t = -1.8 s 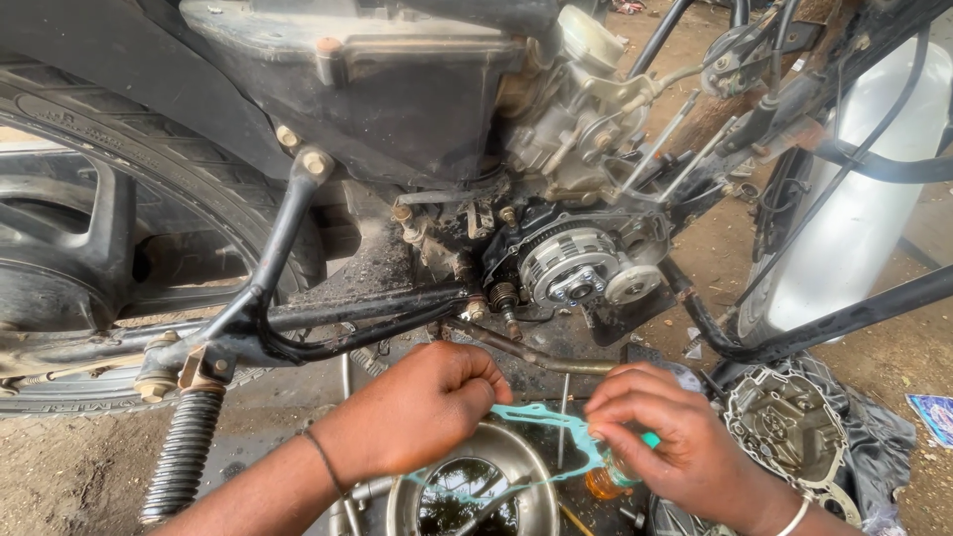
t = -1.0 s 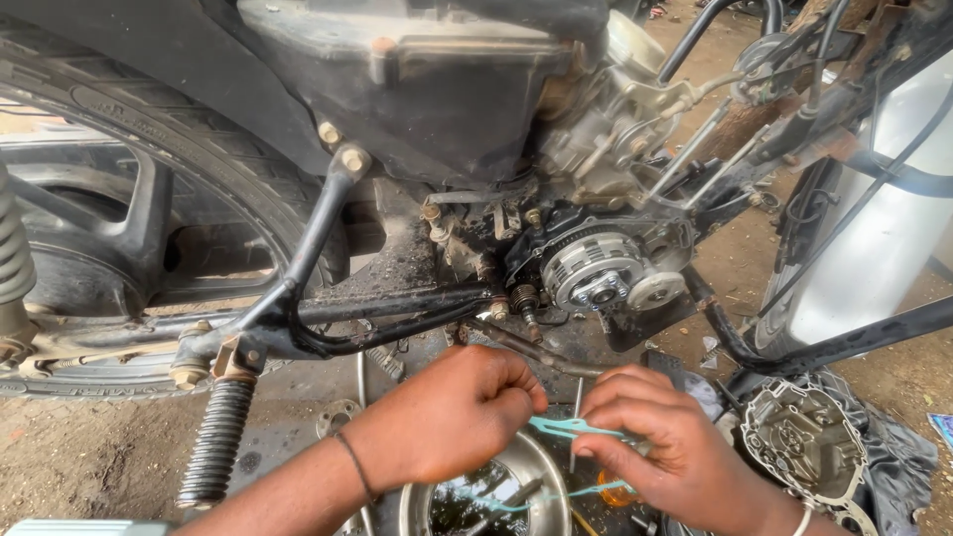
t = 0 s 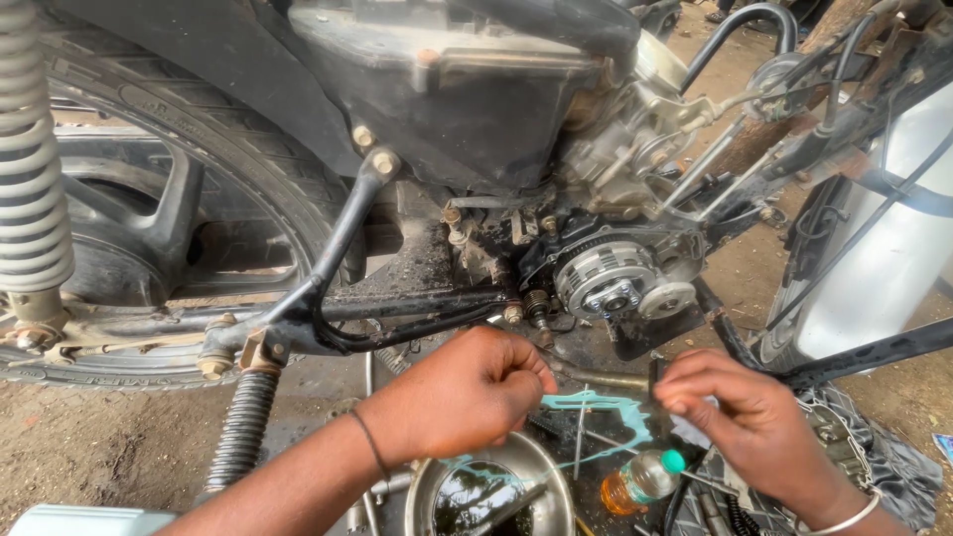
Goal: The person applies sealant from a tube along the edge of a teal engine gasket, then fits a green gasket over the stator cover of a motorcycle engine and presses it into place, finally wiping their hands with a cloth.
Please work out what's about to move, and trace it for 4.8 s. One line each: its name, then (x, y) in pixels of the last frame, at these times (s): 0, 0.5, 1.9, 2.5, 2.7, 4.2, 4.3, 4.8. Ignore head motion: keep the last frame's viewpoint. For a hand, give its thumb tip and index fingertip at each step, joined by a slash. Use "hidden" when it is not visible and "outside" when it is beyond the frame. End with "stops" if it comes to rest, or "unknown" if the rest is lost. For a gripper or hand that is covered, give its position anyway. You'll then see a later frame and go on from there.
teal engine gasket: (573, 405) (569, 426) (594, 427) (590, 468) (595, 469) (570, 482) (570, 484) (620, 421)
left hand: (531, 388)/(543, 408) (531, 412)/(541, 423) (582, 435)/(557, 428) (607, 427)/(575, 426) (604, 430)/(575, 436) (609, 422)/(586, 422) (609, 421)/(584, 420) (607, 414)/(578, 417)
right hand: (673, 414)/(656, 407) (608, 444)/(601, 444) (601, 444)/(603, 444) (591, 451)/(592, 442) (588, 449)/(592, 439) (604, 447)/(602, 438) (608, 449)/(603, 437) (661, 421)/(642, 411)

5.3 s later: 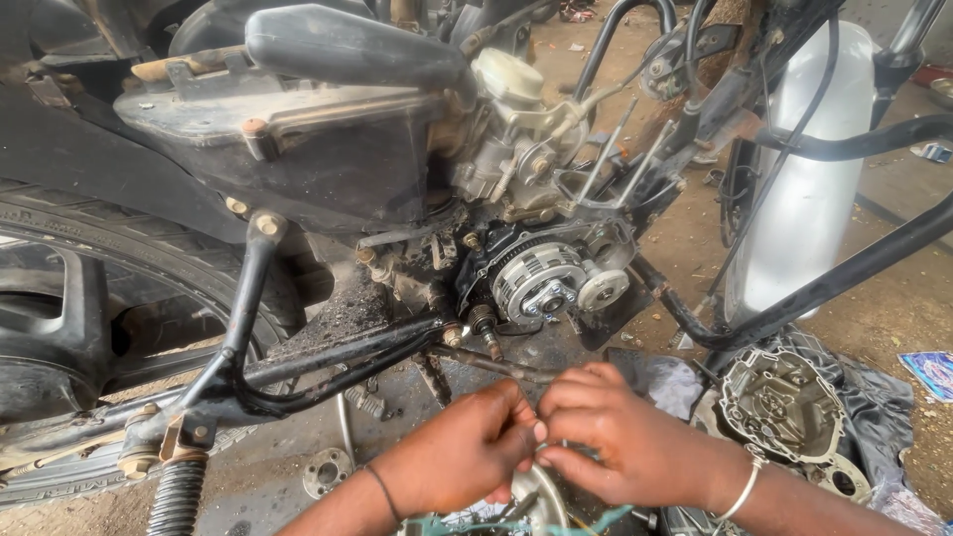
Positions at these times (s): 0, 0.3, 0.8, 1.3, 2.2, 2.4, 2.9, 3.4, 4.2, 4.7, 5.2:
teal engine gasket: (543, 521) (547, 448) (554, 443) (547, 435) (546, 435) (546, 433) (527, 417) (527, 423) (516, 410) (517, 426) (524, 426)
left hand: (541, 430)/(522, 440) (536, 428)/(524, 436) (538, 425)/(518, 437) (530, 425)/(512, 436) (526, 415)/(511, 428) (523, 412)/(508, 426) (495, 402)/(479, 418) (508, 406)/(492, 423) (488, 391)/(477, 406) (504, 402)/(491, 415) (501, 401)/(488, 417)
right hand: (549, 462)/(550, 453) (559, 465)/(562, 458) (603, 455)/(601, 451) (571, 471)/(585, 419) (589, 456)/(588, 457) (609, 448)/(599, 448) (664, 378)/(654, 382) (574, 422)/(548, 411) (632, 376)/(619, 376) (534, 446)/(540, 434) (549, 446)/(547, 441)

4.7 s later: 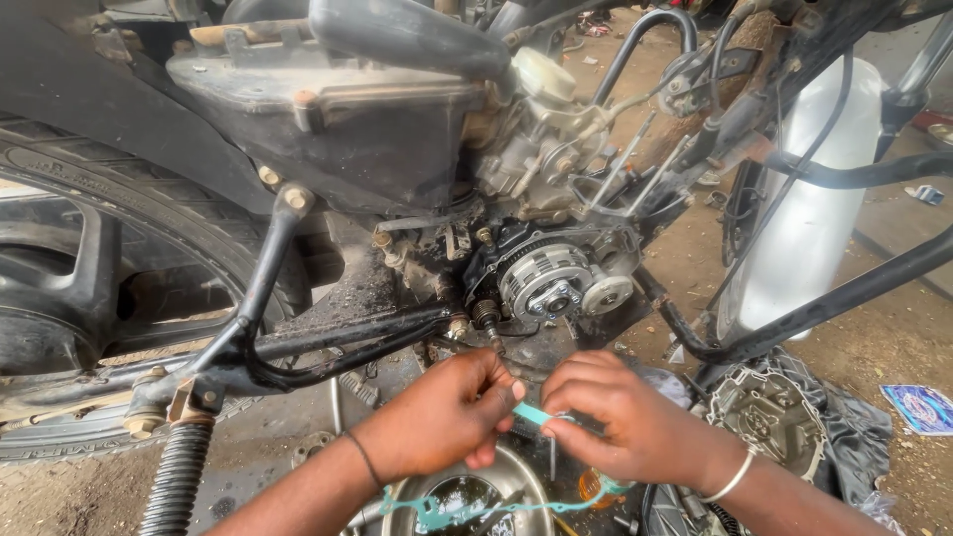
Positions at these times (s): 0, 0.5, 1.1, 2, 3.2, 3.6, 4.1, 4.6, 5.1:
teal engine gasket: (532, 415) (537, 417) (541, 412) (526, 410) (533, 404) (511, 384) (503, 380) (481, 385) (516, 459)
left hand: (521, 391)/(505, 404) (518, 390)/(502, 405) (508, 387)/(492, 400) (509, 390)/(488, 408) (492, 377)/(479, 395) (454, 365)/(451, 384) (439, 370)/(434, 394) (409, 381)/(406, 388) (555, 410)/(536, 444)
right hand: (548, 435)/(553, 426) (560, 438)/(558, 434) (611, 429)/(599, 432) (561, 430)/(558, 402) (594, 433)/(595, 423) (642, 410)/(641, 415) (585, 395)/(581, 347) (583, 408)/(580, 407) (569, 442)/(566, 418)

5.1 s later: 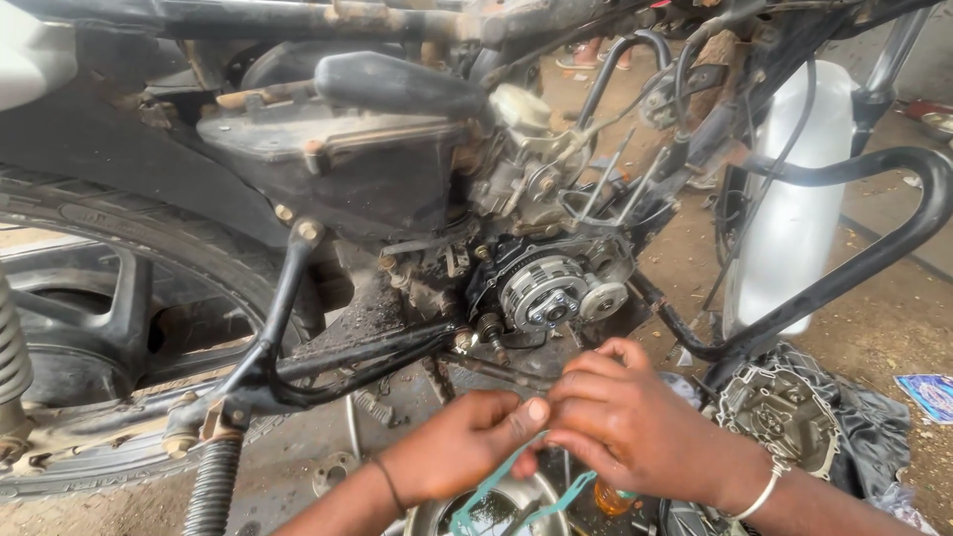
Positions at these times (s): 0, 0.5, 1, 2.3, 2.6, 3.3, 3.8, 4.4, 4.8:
teal engine gasket: (506, 465) (545, 433) (554, 414) (536, 397) (533, 393) (526, 392) (514, 410) (538, 414) (546, 398)
left hand: (541, 416)/(528, 450) (532, 420)/(519, 453) (526, 408)/(514, 446) (513, 390)/(508, 432) (511, 382)/(509, 428) (506, 380)/(507, 427) (501, 369)/(510, 430) (523, 409)/(522, 445) (510, 396)/(514, 434)
right hand: (553, 445)/(550, 423) (564, 439)/(569, 436) (625, 403)/(612, 404) (579, 387)/(589, 362) (565, 388)/(562, 383) (551, 399)/(550, 381) (582, 392)/(580, 387) (556, 417)/(567, 407) (630, 361)/(622, 359)

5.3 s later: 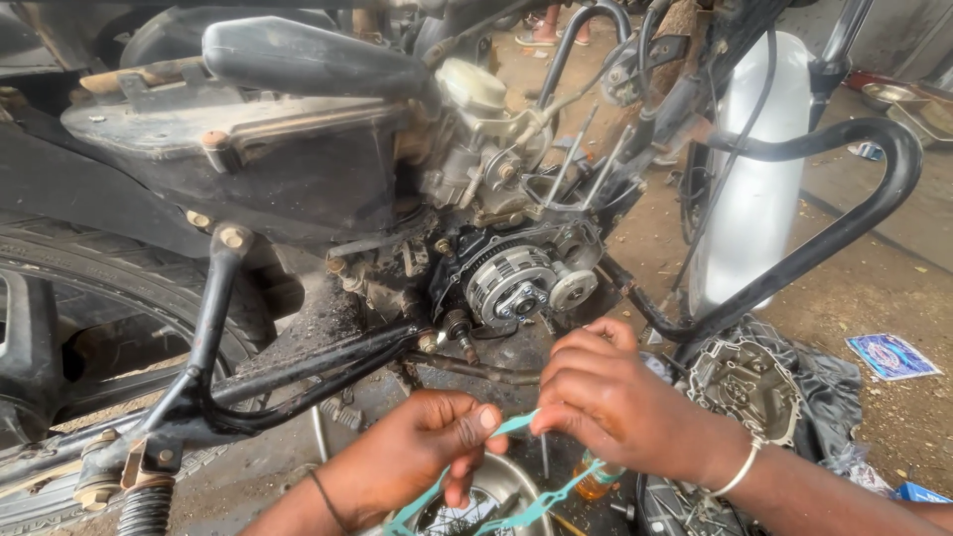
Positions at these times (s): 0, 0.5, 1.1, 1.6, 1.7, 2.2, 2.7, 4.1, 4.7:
teal engine gasket: (515, 424) (524, 412) (514, 407) (506, 400) (506, 399) (514, 419) (523, 428) (531, 432) (529, 408)
left hand: (493, 414)/(500, 457) (486, 409)/(491, 456) (487, 404)/(494, 449) (472, 395)/(483, 442) (472, 394)/(483, 441) (488, 414)/(495, 451) (490, 423)/(495, 465) (501, 436)/(503, 474) (483, 418)/(485, 452)
right hand: (538, 429)/(552, 421) (595, 358)/(607, 362) (560, 407)/(553, 396) (582, 387)/(609, 377) (587, 372)/(598, 365) (536, 421)/(526, 402) (578, 426)/(578, 423) (593, 427)/(589, 420) (587, 399)/(587, 395)

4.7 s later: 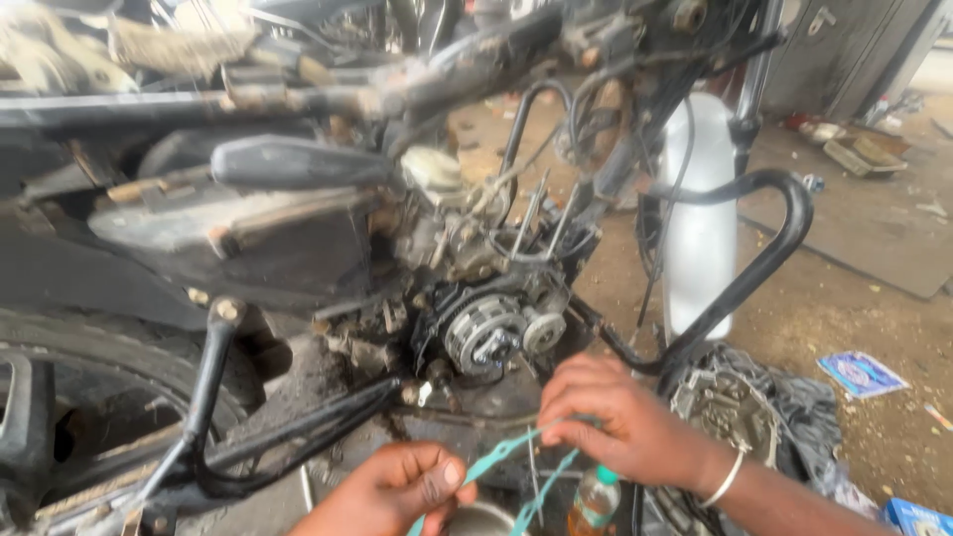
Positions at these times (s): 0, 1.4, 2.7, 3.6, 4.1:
teal engine gasket: (499, 453) (515, 489) (487, 465) (488, 468) (462, 534)
left hand: (458, 466)/(463, 500) (489, 484)/(508, 508) (456, 494)/(466, 520) (456, 502)/(466, 528) (487, 471)/(501, 509)
right hand: (547, 438)/(549, 436) (526, 500)/(537, 491) (539, 446)/(515, 415) (535, 455)/(524, 433) (512, 500)/(529, 490)

